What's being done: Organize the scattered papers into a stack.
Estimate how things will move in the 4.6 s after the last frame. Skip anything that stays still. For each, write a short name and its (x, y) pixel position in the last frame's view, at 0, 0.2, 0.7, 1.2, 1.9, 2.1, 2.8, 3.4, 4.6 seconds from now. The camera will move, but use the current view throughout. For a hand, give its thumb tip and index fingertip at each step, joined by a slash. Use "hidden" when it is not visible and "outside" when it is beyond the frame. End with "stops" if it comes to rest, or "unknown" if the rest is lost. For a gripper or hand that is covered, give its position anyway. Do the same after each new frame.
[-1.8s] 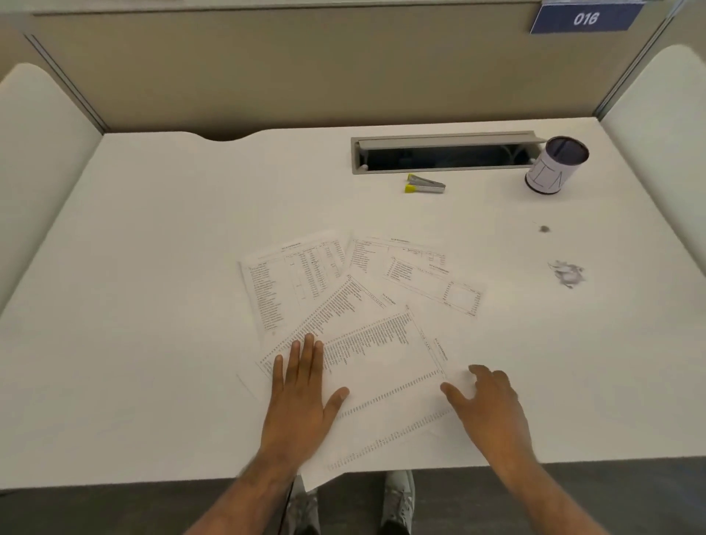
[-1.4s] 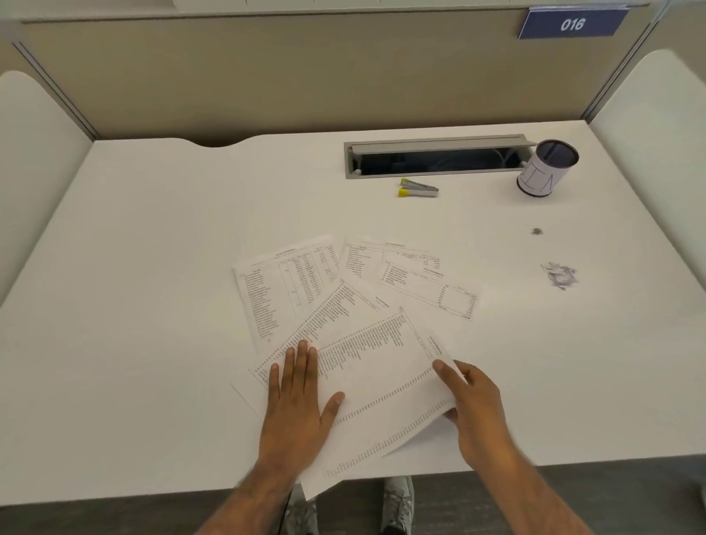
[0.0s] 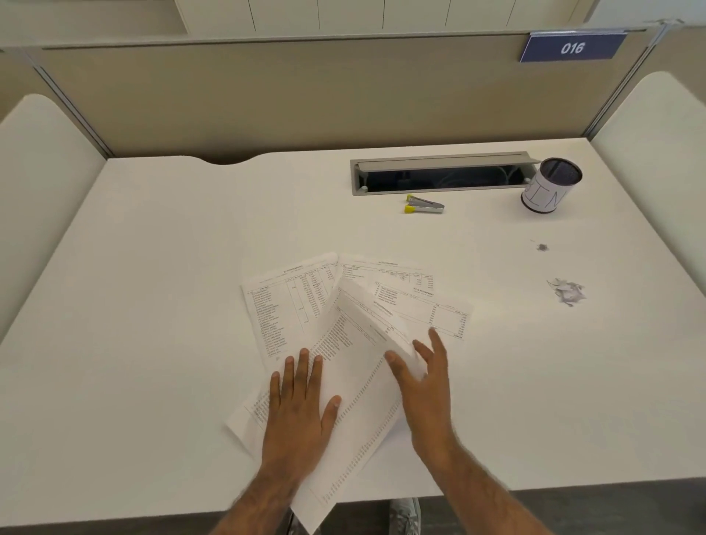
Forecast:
stack of printed paper sheets: (347, 395) (346, 394) (375, 347) (396, 330) (397, 370) (398, 382) (399, 380) (422, 313) (390, 324)
left hand: (337, 397)/(315, 356) (336, 397)/(314, 357) (322, 314)/(317, 295) (361, 317)/(360, 298) (366, 341)/(358, 327) (368, 346)/(359, 332) (369, 348)/(359, 330) (367, 289)/(363, 274) (345, 288)/(341, 279)
right hand: (388, 353)/(428, 329) (381, 374)/(394, 362) (423, 344)/(417, 328) (435, 336)/(431, 307) (444, 362)/(444, 376) (430, 370)/(446, 354) (462, 353)/(488, 346) (476, 308)/(466, 290) (431, 316)/(427, 324)

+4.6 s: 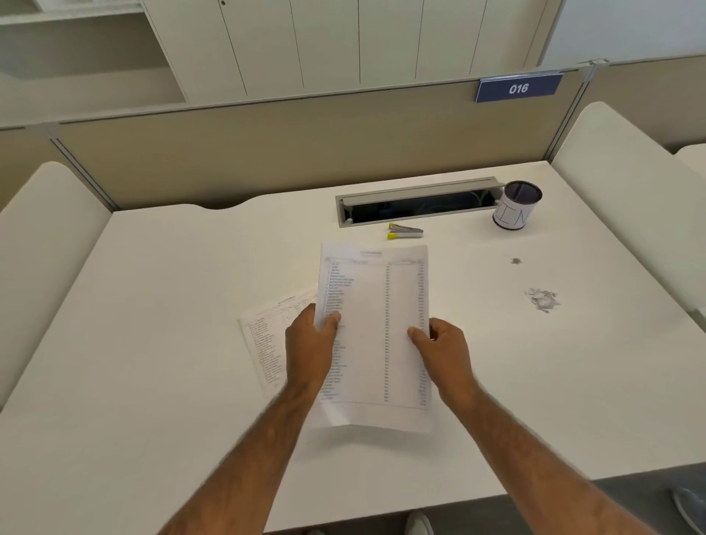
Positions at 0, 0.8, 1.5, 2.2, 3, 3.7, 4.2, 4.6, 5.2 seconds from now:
stack of printed paper sheets: (373, 336) (366, 368) (366, 367) (378, 381) (376, 332) (307, 351) (304, 370) (310, 371) (335, 308)
left hand: (334, 310)/(330, 302) (336, 343)/(329, 337) (339, 344)/(331, 337) (339, 347)/(343, 348) (342, 320)/(337, 307) (271, 337)/(270, 335) (273, 355)/(270, 358) (275, 355)/(272, 356) (295, 311)/(303, 302)
right hand: (413, 329)/(411, 337) (389, 357)/(413, 337) (393, 358)/(388, 348) (405, 370)/(399, 366) (413, 329)/(410, 306) (347, 331)/(350, 338) (335, 351)/(343, 346) (330, 339)/(338, 337) (381, 314)/(371, 299)

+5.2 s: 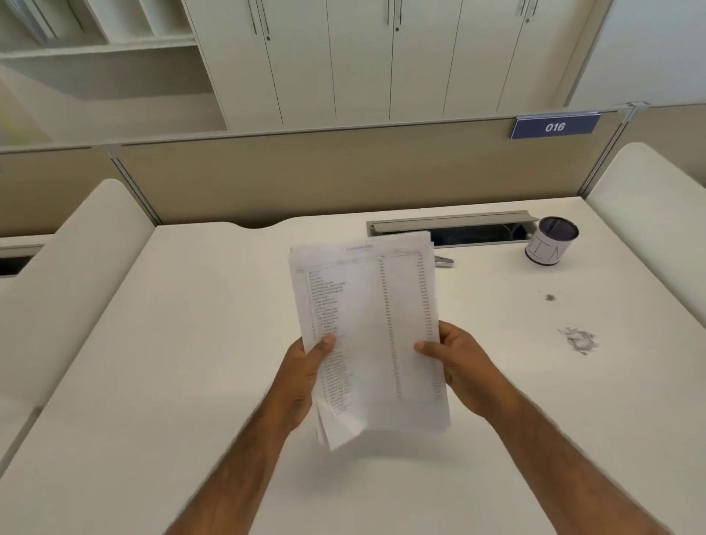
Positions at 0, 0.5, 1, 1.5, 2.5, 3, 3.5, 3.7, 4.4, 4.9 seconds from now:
stack of printed paper sheets: (372, 336) (396, 353) (400, 351) (363, 296) (396, 328) (398, 351) (397, 357) (392, 357) (382, 349) (393, 342)
left hand: (334, 337)/(340, 327) (369, 329)/(366, 326) (366, 338)/(370, 335) (325, 309)/(318, 290) (337, 339)/(335, 330) (345, 362)/(339, 350) (344, 367)/(341, 358) (337, 359)/(340, 359) (329, 365)/(333, 360) (335, 351)/(331, 339)
right hand: (418, 346)/(408, 330) (437, 341)/(432, 320) (442, 354)/(433, 346) (429, 369)/(429, 358) (463, 346)/(455, 332) (460, 374)/(453, 350) (461, 380)/(447, 363) (467, 373)/(451, 361) (452, 355)/(439, 352) (456, 355)/(448, 333)

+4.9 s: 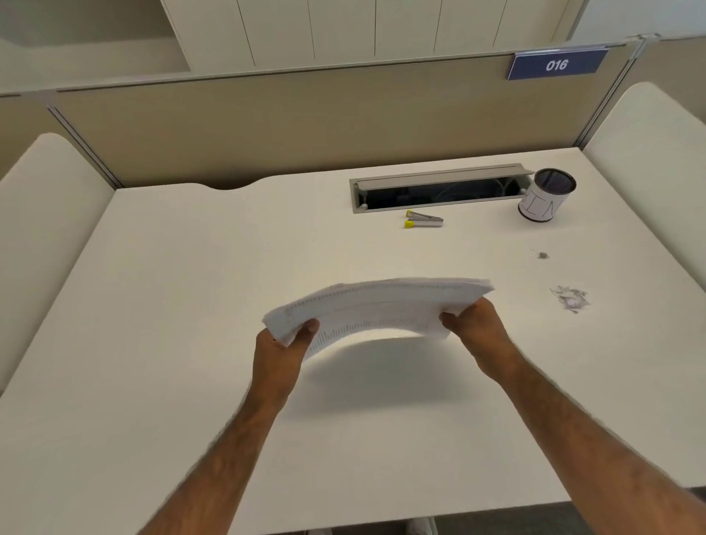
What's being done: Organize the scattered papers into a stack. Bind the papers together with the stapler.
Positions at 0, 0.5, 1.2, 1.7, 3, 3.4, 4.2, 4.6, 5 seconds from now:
stack of printed paper sheets: (377, 309) (373, 316) (324, 334) (330, 324) (379, 264) (389, 279) (395, 280) (396, 276) (377, 271)
small silver and yellow stapler: (424, 221) (424, 221) (424, 221) (415, 217) (347, 411) (347, 418) (357, 410) (357, 400) (365, 391)
left hand: (314, 320)/(309, 308) (318, 328)/(321, 329) (280, 337)/(286, 332) (292, 314)/(288, 324) (318, 279)/(320, 272) (325, 289)/(327, 280) (335, 290)/(336, 284) (333, 287)/(334, 279) (322, 286)/(323, 280)
right hand: (444, 319)/(436, 297) (445, 322)/(431, 317) (431, 243)/(434, 234) (426, 227)/(418, 211) (347, 372)/(314, 399) (339, 382)/(319, 392) (344, 377)/(331, 392) (328, 402)/(332, 388) (346, 392)/(363, 388)

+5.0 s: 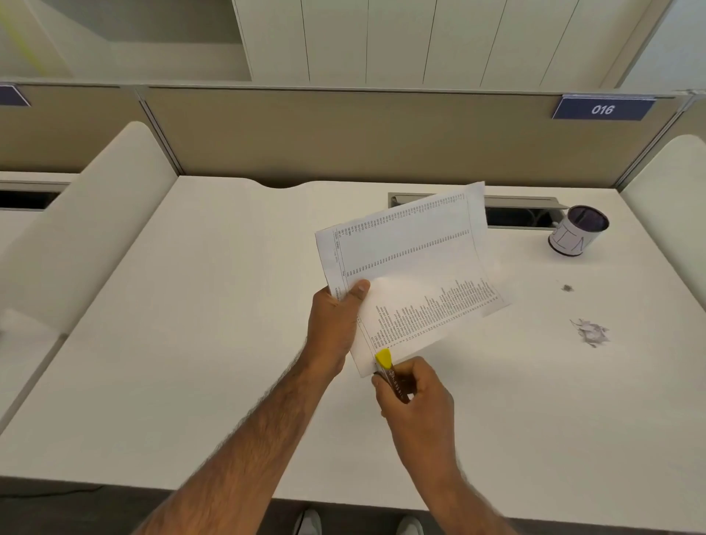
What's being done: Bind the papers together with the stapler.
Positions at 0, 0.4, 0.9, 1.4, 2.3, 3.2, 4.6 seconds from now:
stack of printed paper sheets: (410, 276) (408, 280) (409, 373) (400, 375) (391, 377) stops
small silver and yellow stapler: (390, 375) (417, 381) (467, 311) (465, 359) (391, 313) (386, 303) hidden
left hand: (361, 281)/(363, 277) (357, 281)/(359, 274) (372, 323)/(375, 322) (379, 315)/(375, 291) (358, 351)/(354, 322) stops
right hand: (373, 376)/(388, 374) (402, 386)/(413, 370) (449, 326)/(452, 316) (445, 366)/(450, 367) (393, 311)/(397, 309) (398, 302)/(387, 298) (367, 302)/(353, 296)

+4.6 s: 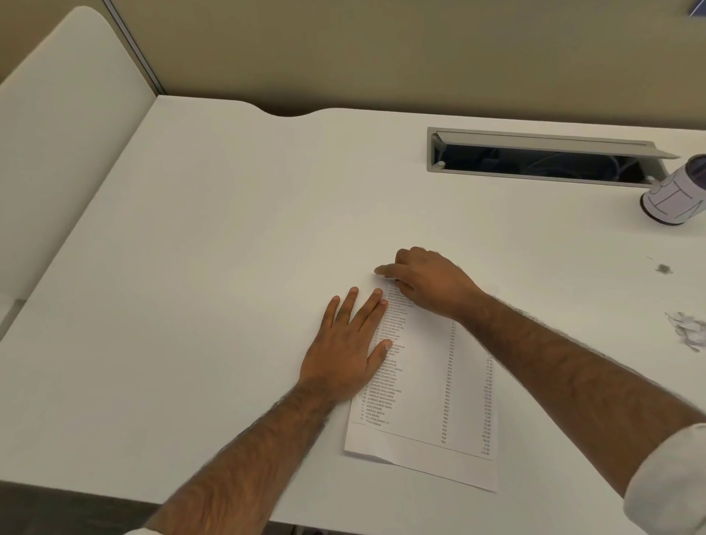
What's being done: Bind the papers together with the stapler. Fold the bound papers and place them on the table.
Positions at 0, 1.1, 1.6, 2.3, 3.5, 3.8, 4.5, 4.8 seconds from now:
small silver and yellow stapler: hidden (453, 256) (472, 259) (485, 238) (492, 214) stops
right hand: (399, 277)/(380, 267) (445, 257)/(437, 259) (454, 263)/(449, 254) (470, 232)/(469, 226) (449, 285)/(451, 261) (507, 283)/(509, 265) (674, 283)/(670, 275) (699, 275)/(673, 262)

